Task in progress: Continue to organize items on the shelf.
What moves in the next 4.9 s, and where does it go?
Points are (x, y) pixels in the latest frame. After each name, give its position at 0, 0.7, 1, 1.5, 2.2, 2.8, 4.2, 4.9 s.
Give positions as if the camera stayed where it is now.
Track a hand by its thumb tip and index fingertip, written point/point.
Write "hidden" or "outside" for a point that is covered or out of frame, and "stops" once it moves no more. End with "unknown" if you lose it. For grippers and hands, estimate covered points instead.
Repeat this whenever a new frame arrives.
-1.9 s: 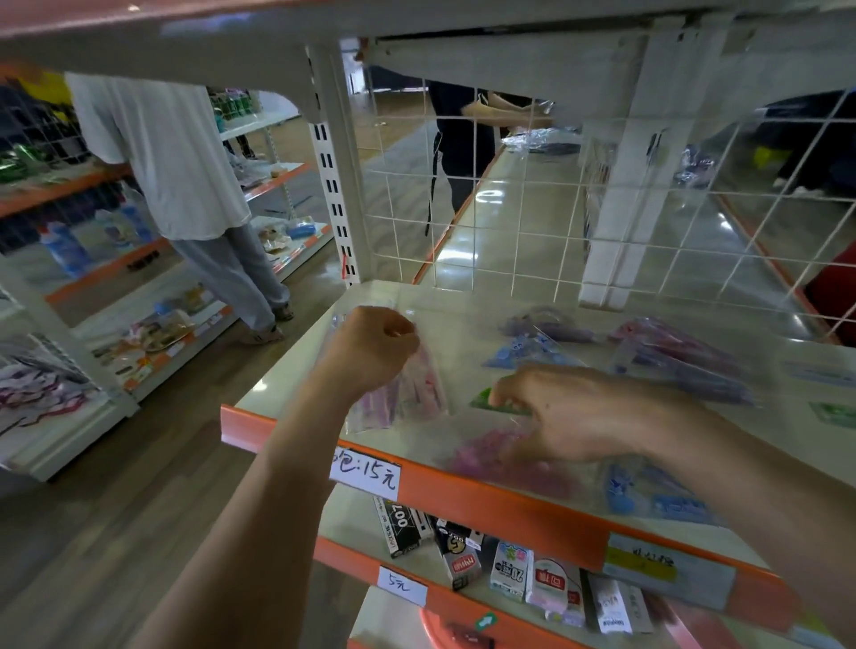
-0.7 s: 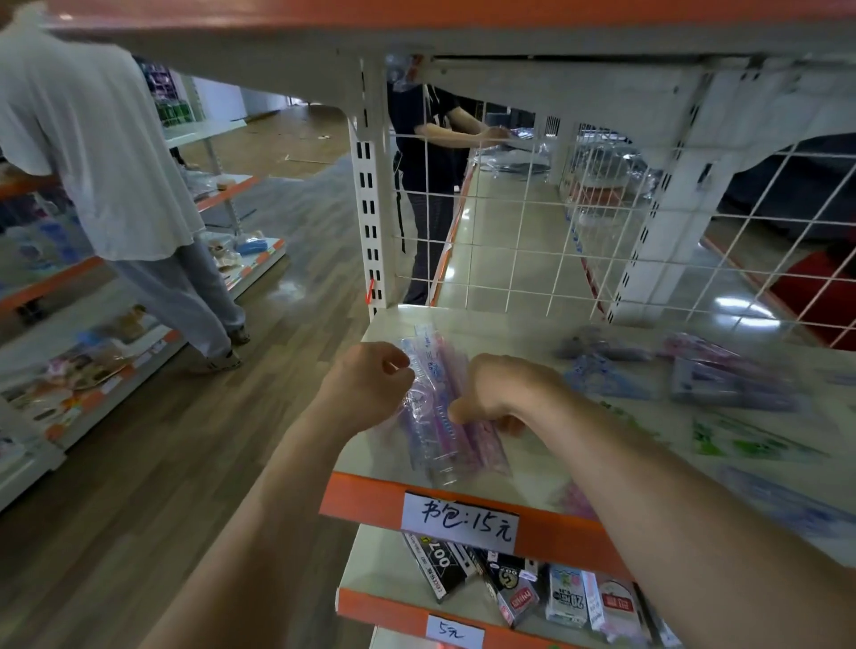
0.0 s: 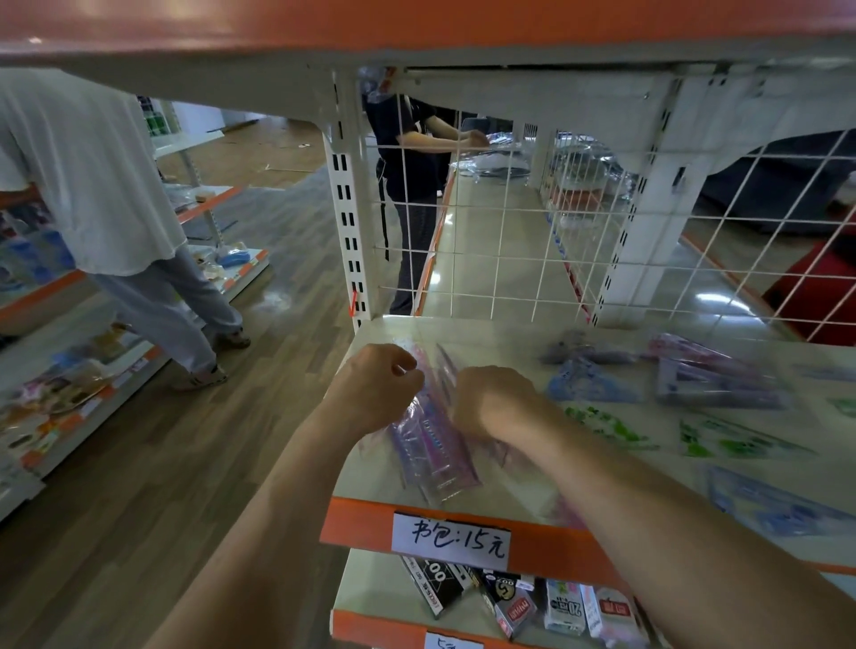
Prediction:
pink patterned ruler: (461, 395) (692, 355) (804, 322) outside outside outside outside outside
clear ruler in plastic sleeve: hidden (646, 306) (738, 316) outside outside outside outside outside
left hand: (418, 367)/(420, 363) (636, 305)/(655, 320) (754, 309)/(771, 312) outside outside outside outside outside
right hand: (461, 400)/(462, 396) (667, 311)/(668, 341) (831, 294)/(794, 346) outside outside outside outside outside

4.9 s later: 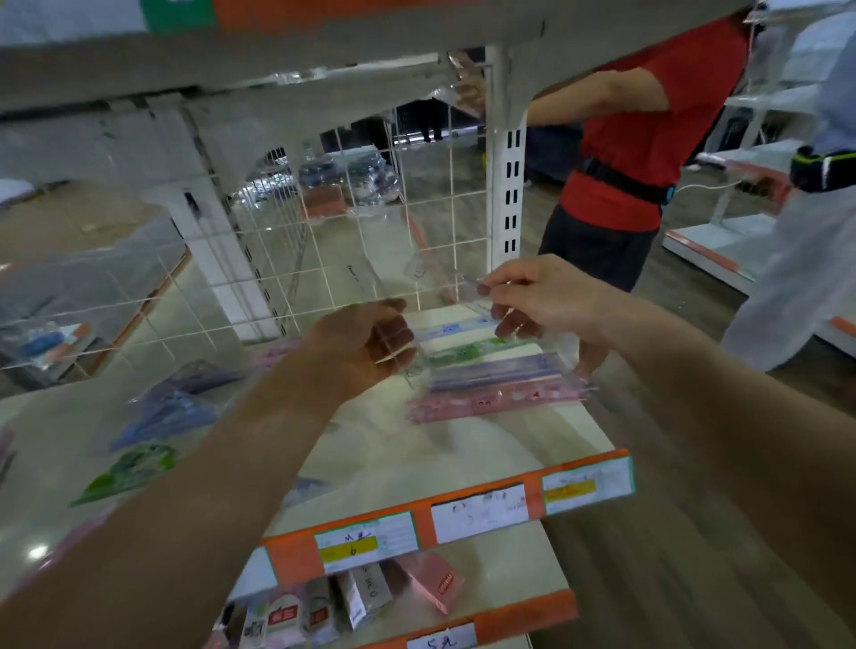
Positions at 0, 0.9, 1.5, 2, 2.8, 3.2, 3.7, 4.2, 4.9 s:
clear ruler in plastic sleeve: (421, 292) (455, 327) (452, 355) hidden hidden hidden hidden hidden hidden
left hand: (399, 322)/(411, 311) (449, 332)/(456, 333) (412, 340)/(418, 339) (385, 336)/(395, 334) outside/(16, 418) outside outside outside outside
right hand: (490, 292)/(478, 298) (465, 327)/(443, 314) (500, 356)/(481, 356) (444, 340)/(442, 345) (102, 402)/(119, 404) outside outside outside outside

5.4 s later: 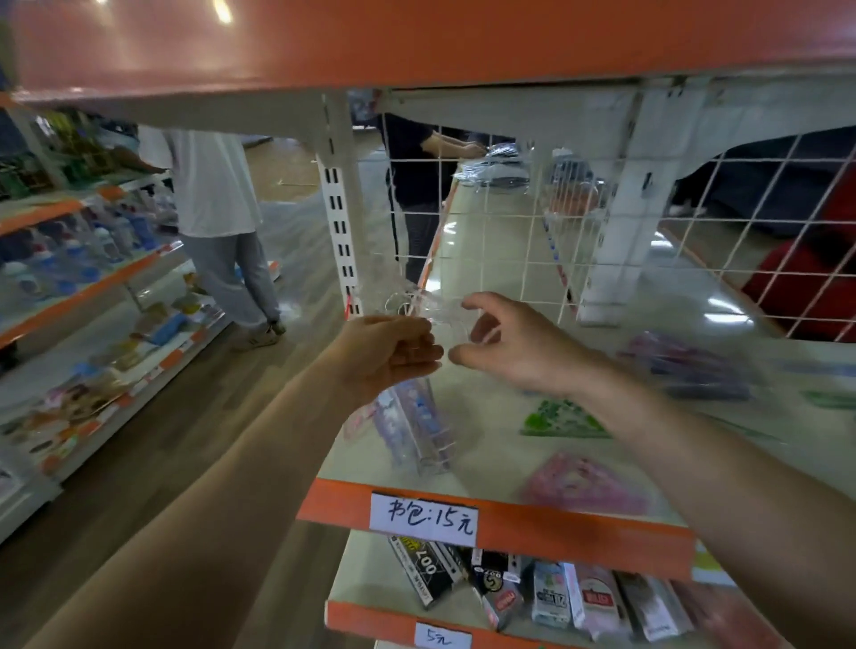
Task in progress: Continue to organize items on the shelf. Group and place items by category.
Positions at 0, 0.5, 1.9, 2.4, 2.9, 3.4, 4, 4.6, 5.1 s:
clear protractor packet with pink print: (435, 318) (726, 349) hidden hidden hidden hidden hidden outside outside
blue patterned ruler: hidden hidden hidden (407, 404) (413, 397) (412, 349) (451, 335) (732, 325) outside
pink patterned ruler: hidden hidden hidden (422, 430) (425, 430) (423, 404) (425, 370) (694, 310) (819, 342)
left hand: (427, 326)/(433, 332) (628, 352)/(632, 362) (548, 389)/(537, 393) (346, 399)/(348, 392) (343, 379)/(346, 376) (402, 355)/(408, 367) (422, 340)/(435, 332) (698, 320)/(712, 320) (812, 351)/(826, 353)
right hand: (448, 346)/(455, 302) (763, 379)/(755, 357) (678, 429)/(653, 416) (412, 412)/(423, 392) (411, 418)/(422, 414) (432, 384)/(423, 373) (476, 366)/(466, 357) (740, 340)/(724, 310) outside

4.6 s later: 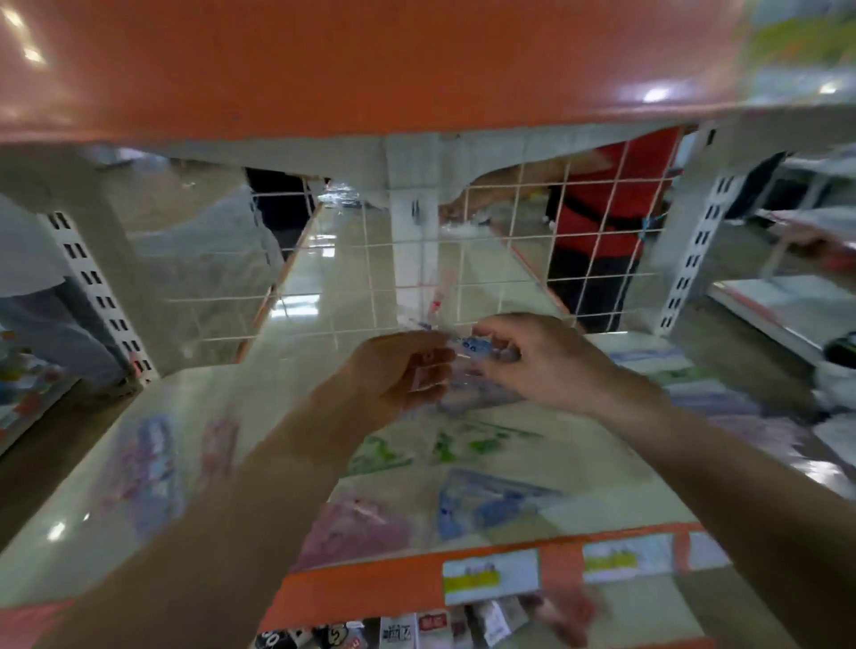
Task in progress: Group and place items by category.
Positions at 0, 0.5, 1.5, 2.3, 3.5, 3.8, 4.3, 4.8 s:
blue patterned ruler: (468, 344) (628, 336) (610, 360) stops
pink patterned ruler: (431, 335) (534, 348) (605, 388) (673, 416) hidden hidden hidden hidden
pink patterned ruler: (217, 452) (217, 452) (217, 452) (217, 452) (217, 452) (212, 476) (224, 471) (223, 474)
blue patterned ruler: (155, 468) (155, 468) (155, 468) (155, 468) (155, 468) (155, 468) (120, 476) (121, 471)
left hand: (446, 341)/(452, 341) (545, 355)/(556, 355) (628, 387)/(640, 388) (635, 388)/(634, 385) (194, 479)/(194, 455) (134, 485)/(130, 466) (173, 468)/(139, 447) (187, 477)/(138, 444)
right hand: (475, 357)/(468, 328) (672, 346)/(649, 324) (671, 324)/(647, 302) (726, 422)/(706, 407) (293, 461)/(280, 432) (187, 472)/(214, 436) (195, 467)/(200, 436) (214, 487)/(223, 473)

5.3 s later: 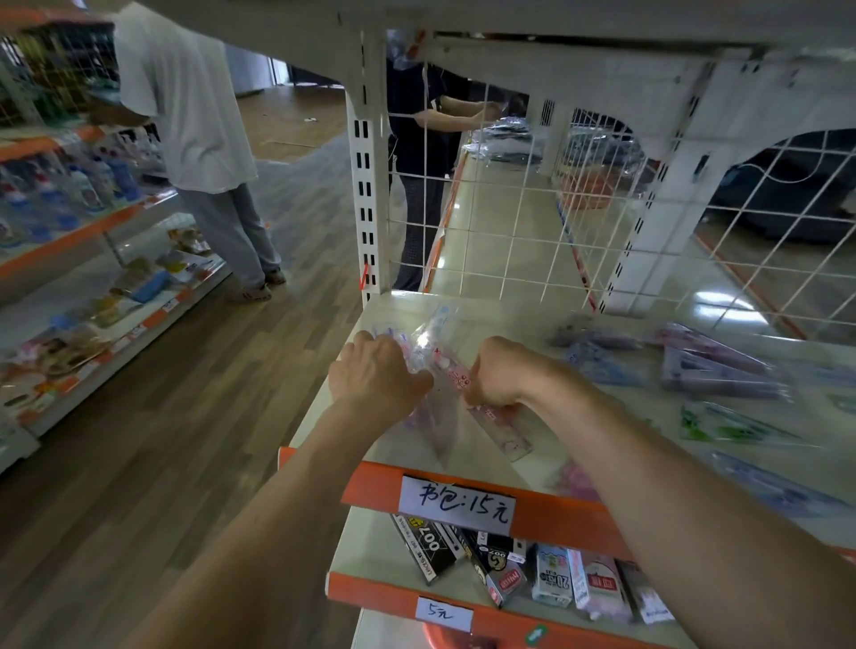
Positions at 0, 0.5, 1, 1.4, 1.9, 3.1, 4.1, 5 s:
pink patterned ruler: (475, 395) (500, 357) (645, 330) (822, 357) outside outside stops
blue patterned ruler: (425, 345) (439, 313) (633, 278) outside outside outside outside outside
clear ruler in plastic sleeve: (498, 428) (498, 407) stops
left hand: (426, 366)/(393, 358) (432, 344)/(435, 359) (606, 318)/(617, 327) (781, 363)/(785, 386) outside outside (835, 352)/(816, 342) (646, 339)/(627, 324)
right hand: (464, 401)/(477, 394) (508, 364)/(502, 362) (650, 353)/(646, 323) outside/(821, 344) outside outside outside (721, 344)/(687, 326)

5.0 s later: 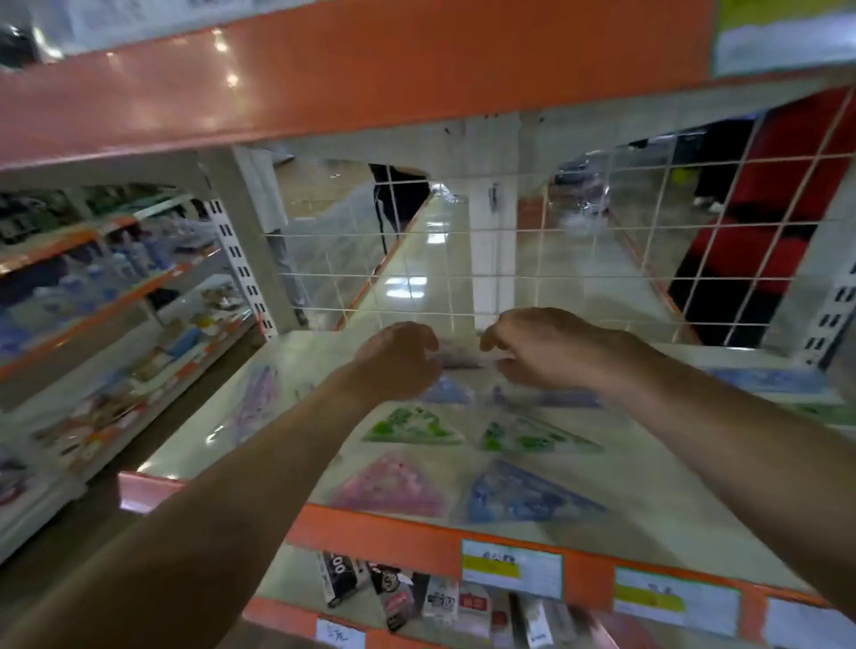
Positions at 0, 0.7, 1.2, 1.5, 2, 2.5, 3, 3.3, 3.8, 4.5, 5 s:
pale purple clear ruler: hidden hidden hidden (258, 411) (249, 409) (225, 410) (348, 334) (524, 331) (800, 418) (785, 438) (852, 457)
pink patterned ruler: (257, 401) (257, 401) (256, 414) (250, 425) (235, 412) (213, 398) (326, 350) (500, 357) (675, 407) (695, 410) (746, 408)
left hand: (438, 357)/(437, 345) (235, 399)/(237, 387) (277, 381)/(237, 388) (277, 399)/(253, 397) (256, 401)/(242, 398) (242, 381)/(241, 380) (347, 341)/(347, 337) (513, 338)/(515, 342) (695, 386)/(707, 392) (700, 389)/(714, 396) (719, 389)/(731, 384)
right hand: (496, 356)/(480, 343) (291, 426)/(303, 402) (310, 434)/(317, 411) (312, 429)/(310, 412) (313, 431)/(321, 424) (288, 406)/(295, 417) (400, 347)/(383, 350) (543, 368)/(539, 320) outside/(824, 398) outside/(798, 409) (835, 404)/(801, 378)

